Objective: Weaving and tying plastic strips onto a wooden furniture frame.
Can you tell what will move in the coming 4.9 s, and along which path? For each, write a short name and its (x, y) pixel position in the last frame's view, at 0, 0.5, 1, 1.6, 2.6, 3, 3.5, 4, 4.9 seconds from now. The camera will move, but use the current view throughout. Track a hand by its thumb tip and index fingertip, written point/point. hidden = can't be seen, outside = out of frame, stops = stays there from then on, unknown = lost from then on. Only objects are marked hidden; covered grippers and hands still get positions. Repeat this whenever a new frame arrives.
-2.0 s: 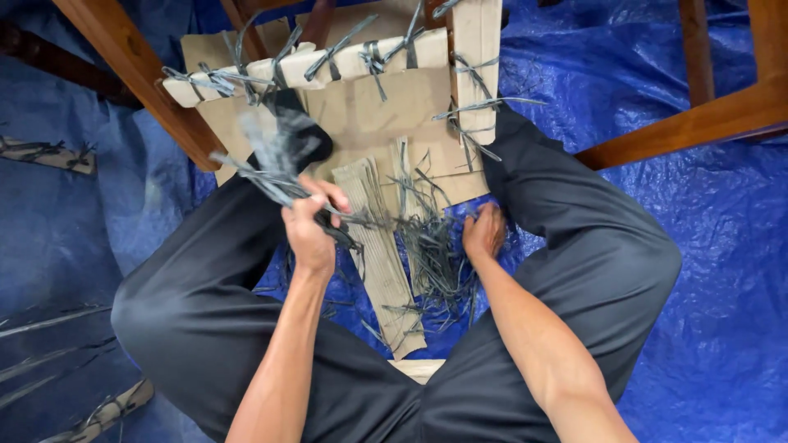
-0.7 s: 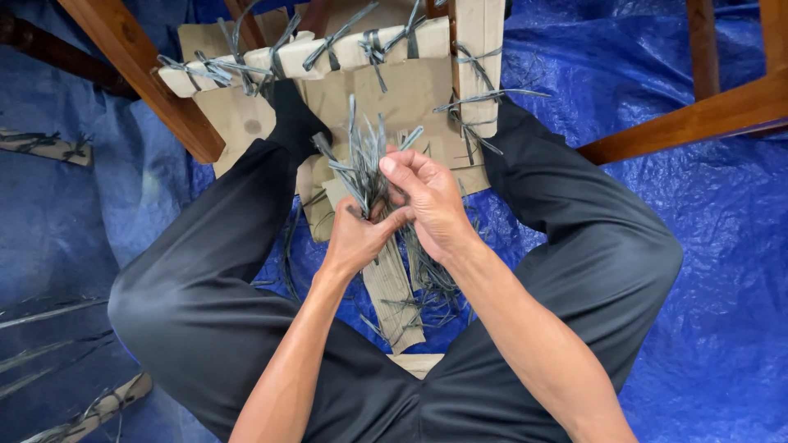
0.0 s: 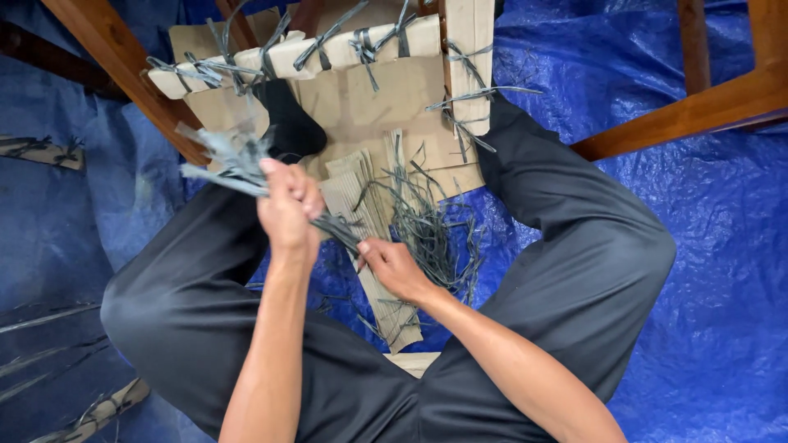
bundle of grey plastic strips: (273, 191) (259, 198) (277, 192) (358, 186) (338, 190) (324, 193) (321, 202) (269, 201) (272, 188)
left hand: (266, 161)/(290, 186) (262, 173)/(282, 203) (285, 173)/(301, 204) (386, 186)/(386, 194) (359, 186)/(376, 184) (338, 181)/(361, 188) (311, 178)/(342, 175) (252, 179)/(287, 198) (272, 172)/(300, 195)
right hand: (362, 241)/(364, 257) (458, 196)/(463, 197) (376, 189)/(385, 179) (393, 191)/(395, 196) (360, 169)/(351, 159) (365, 193)/(364, 168) (369, 207)/(373, 209) (379, 201)/(374, 195) (409, 147)/(413, 149)

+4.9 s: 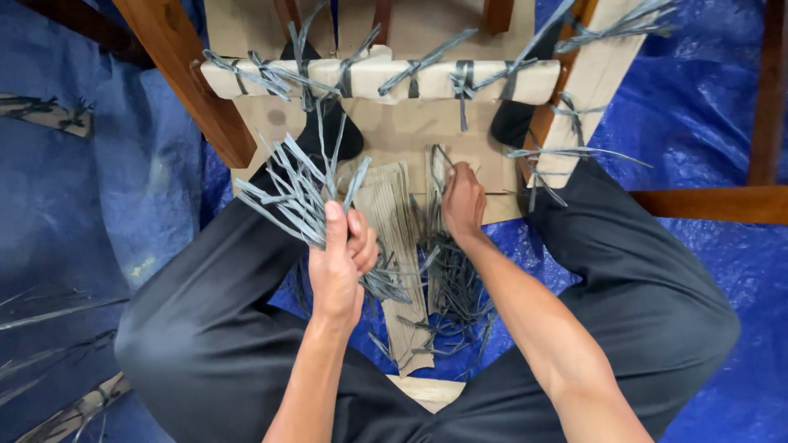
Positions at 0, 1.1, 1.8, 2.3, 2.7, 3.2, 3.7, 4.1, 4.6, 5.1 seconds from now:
bundle of grey plastic strips: (326, 224) (339, 232) (349, 237) (343, 222) (388, 224) (401, 248) (401, 244) (377, 237) (366, 237) (388, 236)
left hand: (329, 207)/(355, 234) (346, 215)/(368, 243) (364, 218)/(377, 246) (358, 201)/(370, 231) (415, 227)/(423, 234) (425, 251)/(439, 242) (434, 275)/(432, 263) (400, 243)/(410, 255) (398, 238)/(413, 240) (435, 266)/(431, 246)
right hand: (449, 172)/(452, 174) (420, 215)/(428, 209) (432, 213)/(440, 210) (429, 218)/(431, 216) (465, 231)/(462, 229) (462, 234)/(449, 228) (435, 233)/(418, 228) (421, 238)/(398, 231) (436, 219)/(399, 208) (423, 216)/(393, 194)

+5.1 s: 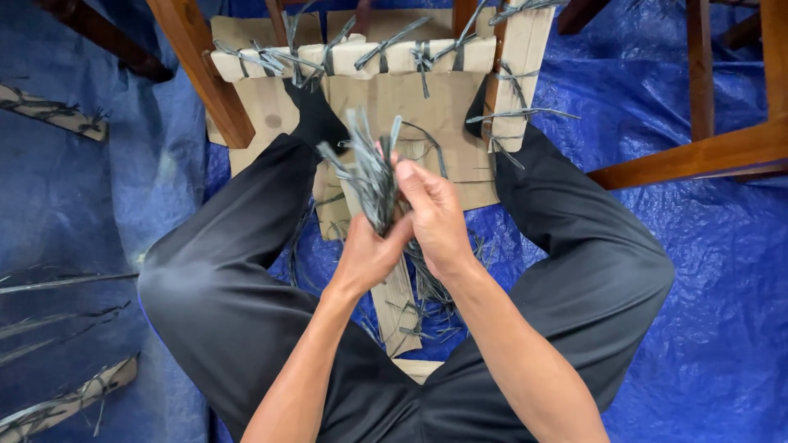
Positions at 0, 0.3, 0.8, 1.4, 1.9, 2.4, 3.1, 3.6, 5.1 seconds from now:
bundle of grey plastic strips: (377, 193) (349, 190) (284, 199) (329, 196) (348, 191) (267, 193) (302, 193) (347, 195) (176, 177)
loose pile of grey plastic strips: (437, 281) (437, 281) (437, 281) (437, 281) (437, 281) (437, 281) (437, 281) (437, 281) (451, 199)
left hand: (417, 220)/(414, 206) (379, 191)/(386, 201) (286, 170)/(307, 197) (347, 174)/(350, 198) (372, 178)/(370, 175) (262, 164)/(286, 197) (310, 173)/(324, 200) (372, 196)/(371, 213) (167, 161)/(204, 198)
right hand: (403, 169)/(379, 157) (393, 203)/(401, 169) (372, 271)/(372, 270) (452, 192)/(457, 196) (387, 242)/(389, 240) (399, 254)/(395, 249) (427, 225)/(434, 202) (368, 245)/(368, 225) (456, 223)/(465, 218)

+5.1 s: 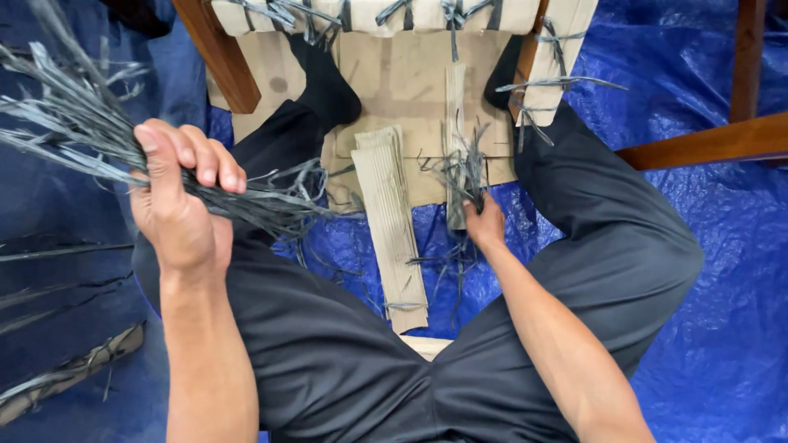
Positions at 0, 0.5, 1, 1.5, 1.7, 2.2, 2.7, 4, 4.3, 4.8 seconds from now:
bundle of grey plastic strips: (154, 154) (245, 175) (273, 172) (345, 177) (372, 185) (195, 162) (211, 170) (319, 174) (349, 175) (227, 166)
left hand: (141, 134)/(189, 177) (262, 149)/(283, 179) (299, 155)/(315, 186) (368, 173)/(379, 193) (412, 199)/(405, 194) (200, 144)/(238, 168) (215, 146)/(253, 170) (344, 163)/(355, 182) (386, 180)/(379, 183) (229, 145)/(264, 169)
right hand: (467, 202)/(477, 197) (516, 215)/(531, 205) (461, 241)/(461, 235) (429, 206)/(427, 210) (404, 208)/(405, 209) (411, 261)/(397, 251) (429, 298)/(432, 294) (409, 208)/(406, 216) (375, 195)/(369, 187) (408, 249)/(401, 239)

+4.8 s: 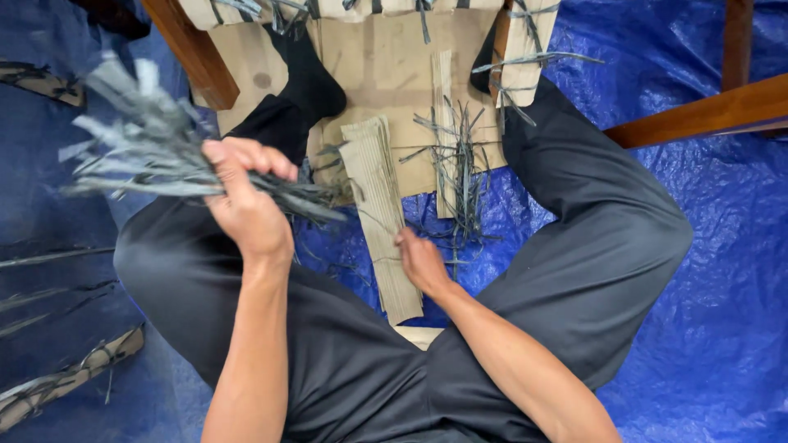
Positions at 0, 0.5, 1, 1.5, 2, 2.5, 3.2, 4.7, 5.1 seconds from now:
bundle of grey plastic strips: (207, 166) (240, 173) (341, 175) (268, 178) (268, 173) (325, 173) (309, 171) (319, 172) (360, 173)
left hand: (207, 145)/(244, 168) (255, 151)/(279, 181) (369, 194)/(359, 194) (300, 164)/(317, 191) (286, 153)/(303, 183) (353, 164)/(361, 190) (333, 156)/(339, 185) (334, 155)/(340, 190) (393, 170)/(386, 174)
right hand: (401, 245)/(393, 236) (420, 238)/(422, 232) (383, 191)/(392, 191) (343, 225)/(339, 218) (459, 177)/(470, 173) (458, 173)/(449, 175) (387, 228)/(383, 223) (448, 199)/(447, 202) (419, 196)/(417, 198)

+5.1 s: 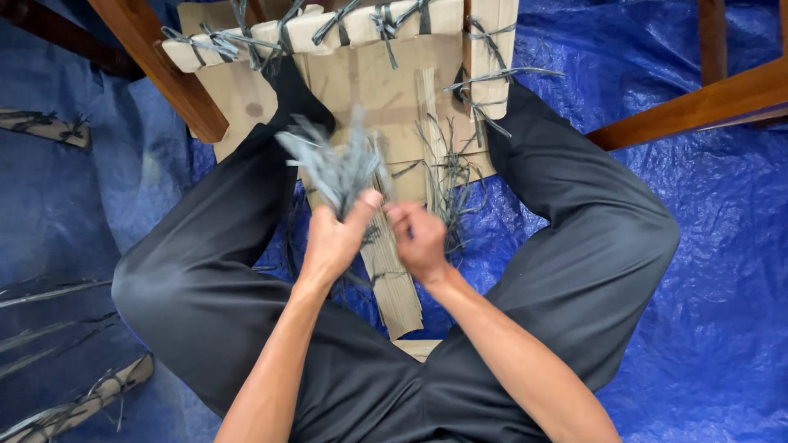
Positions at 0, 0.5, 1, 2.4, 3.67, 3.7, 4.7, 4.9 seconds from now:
bundle of grey plastic strips: (339, 194) (279, 192) (267, 191) (316, 183) (306, 185) (317, 186) (314, 187) (304, 187)
left hand: (370, 188)/(365, 192) (290, 176)/(306, 202) (278, 180)/(297, 212) (345, 180)/(361, 194) (330, 177)/(342, 194) (339, 177)/(348, 191) (338, 179)/(348, 197) (329, 174)/(342, 196)
right hand: (403, 210)/(401, 212) (365, 258)/(367, 256) (409, 193)/(418, 177) (364, 216)/(365, 215) (435, 176)/(431, 176) (422, 176)/(418, 177) (347, 214)/(342, 189) (355, 228)/(357, 241)

